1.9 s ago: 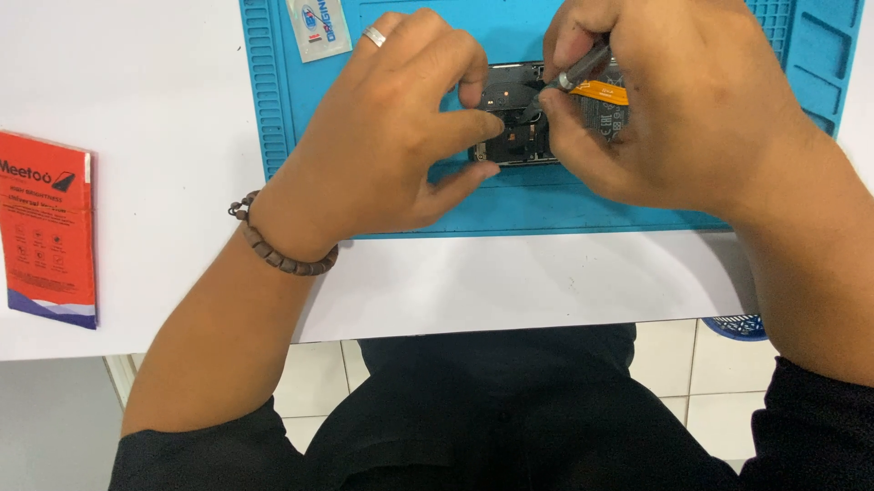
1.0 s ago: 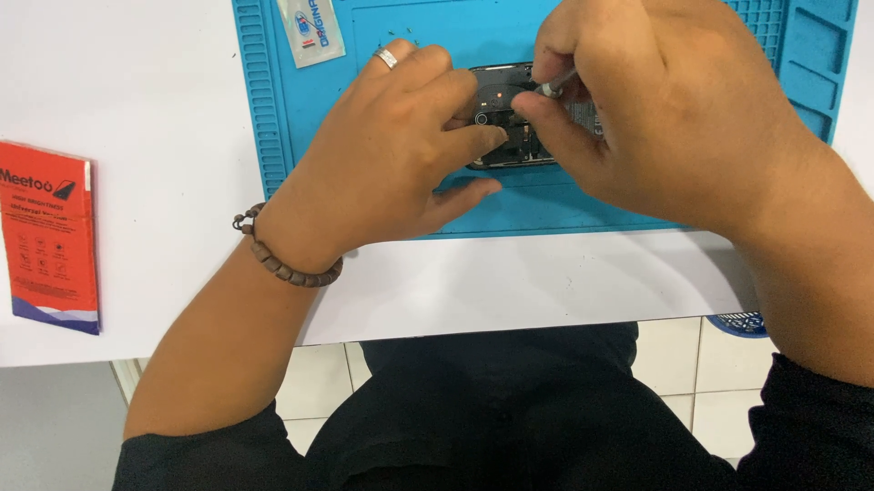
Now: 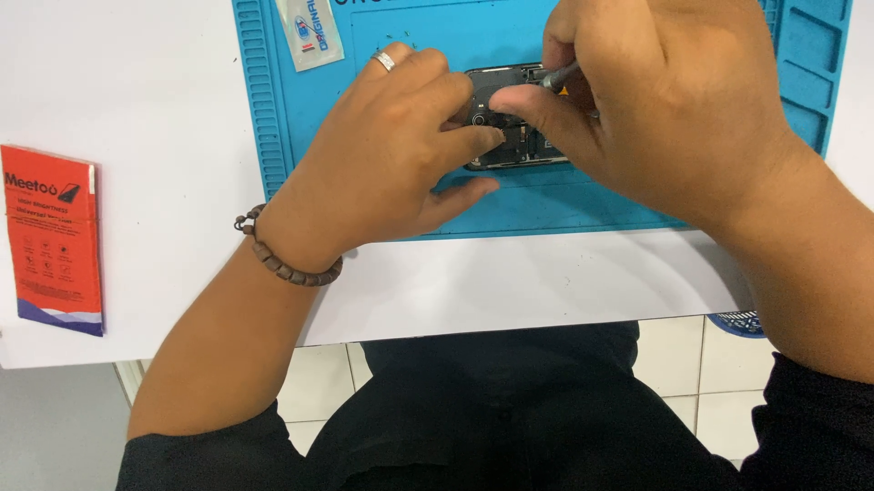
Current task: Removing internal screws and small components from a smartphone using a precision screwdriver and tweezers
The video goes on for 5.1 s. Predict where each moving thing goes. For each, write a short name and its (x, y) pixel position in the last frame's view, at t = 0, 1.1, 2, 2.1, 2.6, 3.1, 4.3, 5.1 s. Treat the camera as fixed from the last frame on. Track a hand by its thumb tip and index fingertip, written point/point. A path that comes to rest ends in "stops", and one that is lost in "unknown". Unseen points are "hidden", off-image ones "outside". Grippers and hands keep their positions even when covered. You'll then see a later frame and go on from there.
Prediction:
right hand: (500, 100)/(573, 58) (510, 107)/(572, 51) (550, 99)/(545, 70) (542, 102)/(547, 65) (547, 104)/(544, 66) (553, 110)/(543, 73) (545, 114)/(541, 65) (520, 89)/(563, 55)

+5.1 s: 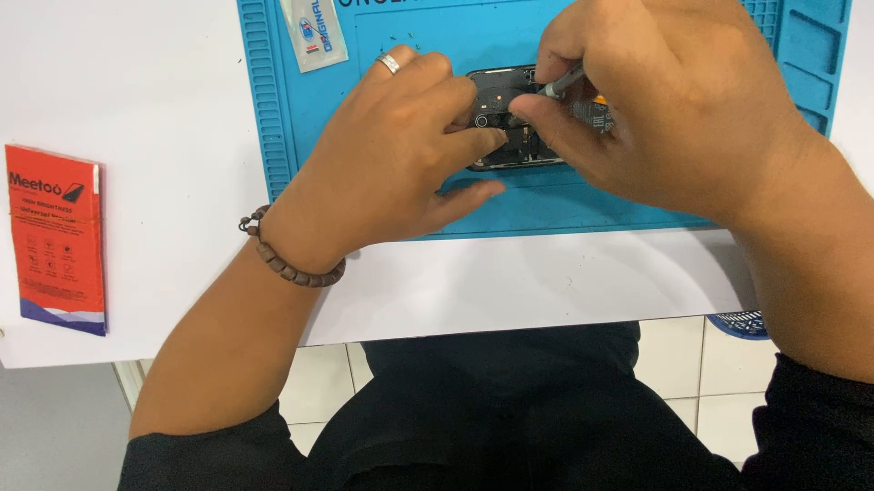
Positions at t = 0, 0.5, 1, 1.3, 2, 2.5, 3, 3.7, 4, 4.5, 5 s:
grey precision screwdriver: (563, 82) (571, 67) (581, 50) (568, 65) (568, 63) (564, 66) (552, 79) (518, 107) (529, 92) stops
left hand: (500, 185)/(491, 140) (511, 154)/(491, 111) (412, 41)/(379, 54) (428, 41)/(409, 52) (403, 22)/outside unknown

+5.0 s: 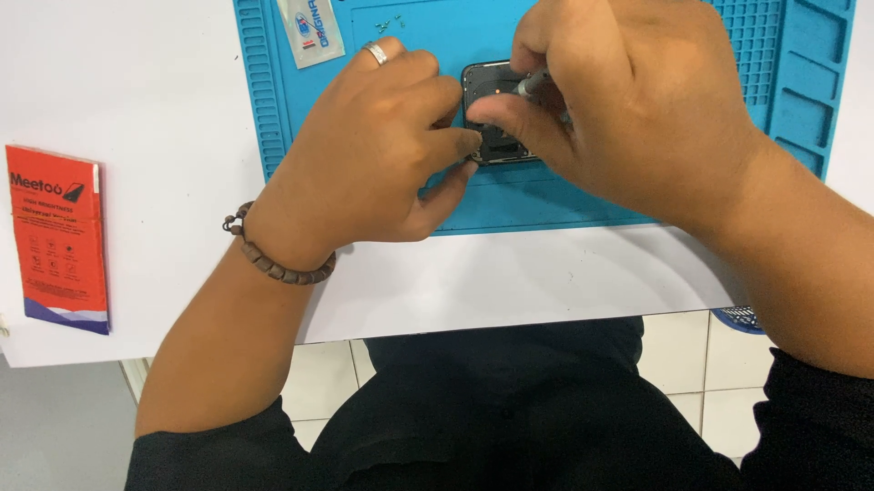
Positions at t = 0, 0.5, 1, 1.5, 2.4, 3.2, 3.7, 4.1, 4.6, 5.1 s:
grey precision screwdriver: (533, 82) (534, 83) (532, 87) (535, 87) (530, 94) (532, 93) (561, 68) (550, 80) (537, 94) (517, 122)
left hand: (471, 154)/(460, 147) (474, 155)/(461, 150) (475, 157)/(452, 156) (477, 160)/(447, 156) (477, 162)/(453, 156) (479, 166)/(453, 156) (481, 130)/(461, 124) (387, 27)/(373, 35) (415, 41)/(410, 30) (454, 161)/(442, 167)
right hand: (477, 104)/(541, 56) (483, 111)/(538, 59) (489, 109)/(543, 60) (489, 115)/(540, 62) (523, 112)/(519, 71) (504, 98)/(537, 71) (533, 85)/(566, 44) unknown

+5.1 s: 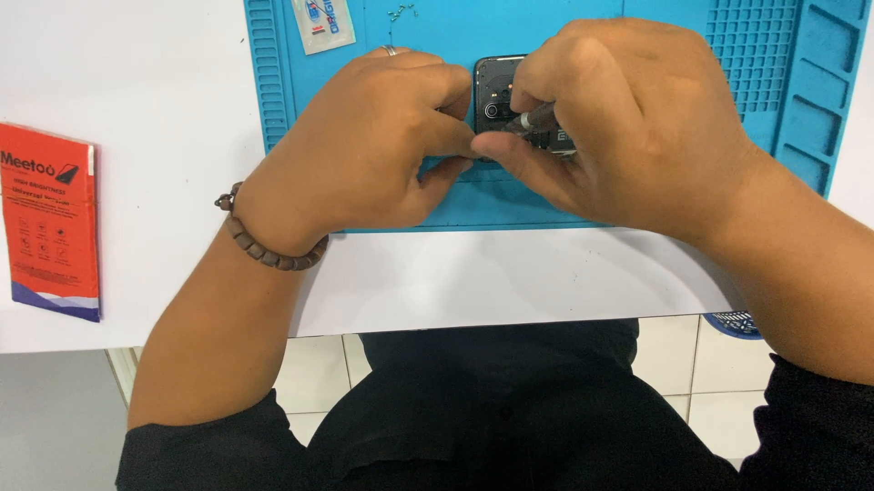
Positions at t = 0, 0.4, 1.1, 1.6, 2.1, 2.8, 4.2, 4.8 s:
left hand: (467, 156)/(454, 162) (460, 153)/(451, 167) (460, 153)/(429, 182) (474, 194)/(451, 177) (479, 196)/(458, 171) (483, 186)/(453, 169) (480, 196)/(465, 165) (481, 175)/(456, 137)
right hand: (483, 133)/(540, 93) (522, 129)/(519, 109) (496, 139)/(538, 76) (505, 140)/(524, 82) (527, 146)/(524, 108) (480, 135)/(550, 91) (508, 144)/(529, 103) (538, 122)/(553, 99)

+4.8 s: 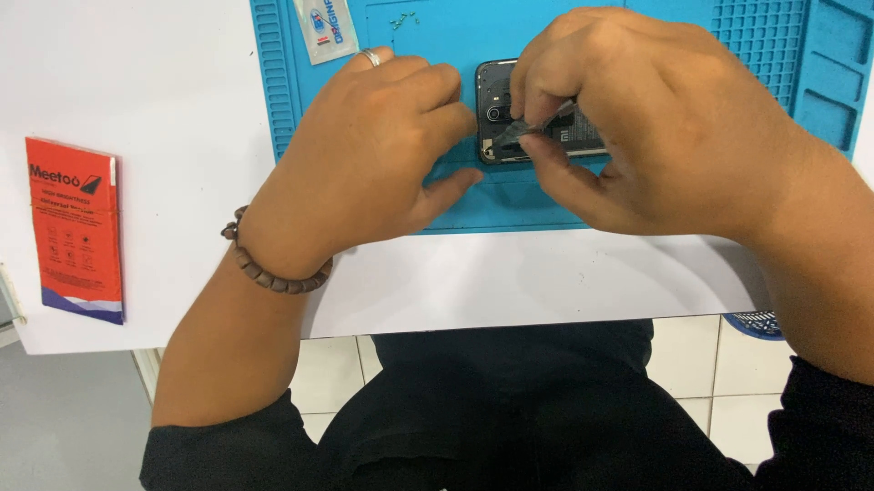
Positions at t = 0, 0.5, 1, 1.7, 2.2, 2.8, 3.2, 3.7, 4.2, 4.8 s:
grey precision screwdriver: (541, 123) (590, 111) (634, 101) (610, 118) (563, 135) (564, 134) (564, 134) hidden hidden (570, 137)
left hand: (482, 178)/(456, 141) (407, 36)/(391, 48) (395, 11)/(390, 25) (510, 143)/(523, 147) (505, 137)/(505, 161) (506, 138)/(508, 159) (505, 143)/(529, 149) stops

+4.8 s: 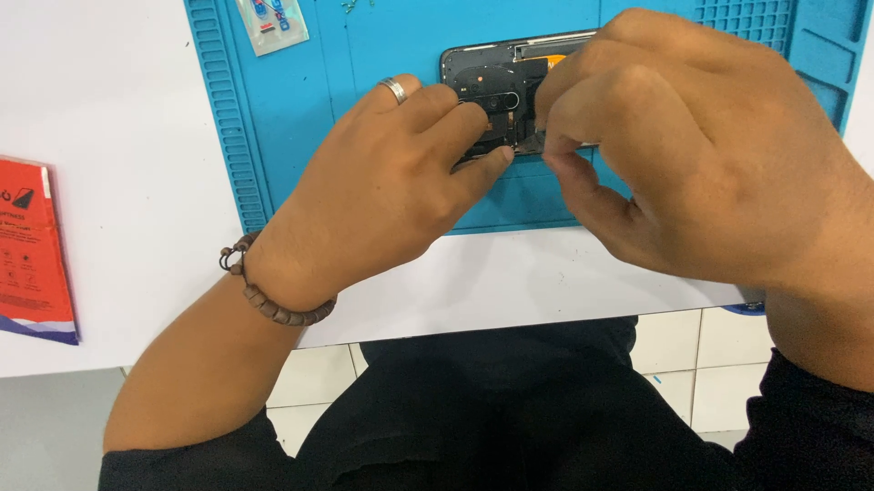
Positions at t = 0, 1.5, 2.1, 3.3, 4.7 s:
grey precision screwdriver: (537, 138) (536, 136) (529, 142) (573, 129) (609, 17)
left hand: (468, 141)/(500, 147) (463, 143)/(503, 147) (465, 144)/(504, 144) (460, 143)/(502, 141) (358, 17)/(352, 30)
right hand: (558, 120)/(571, 134) (567, 118)/(571, 134) (545, 144)/(561, 118) (527, 132)/(578, 108) (558, 28)/outside

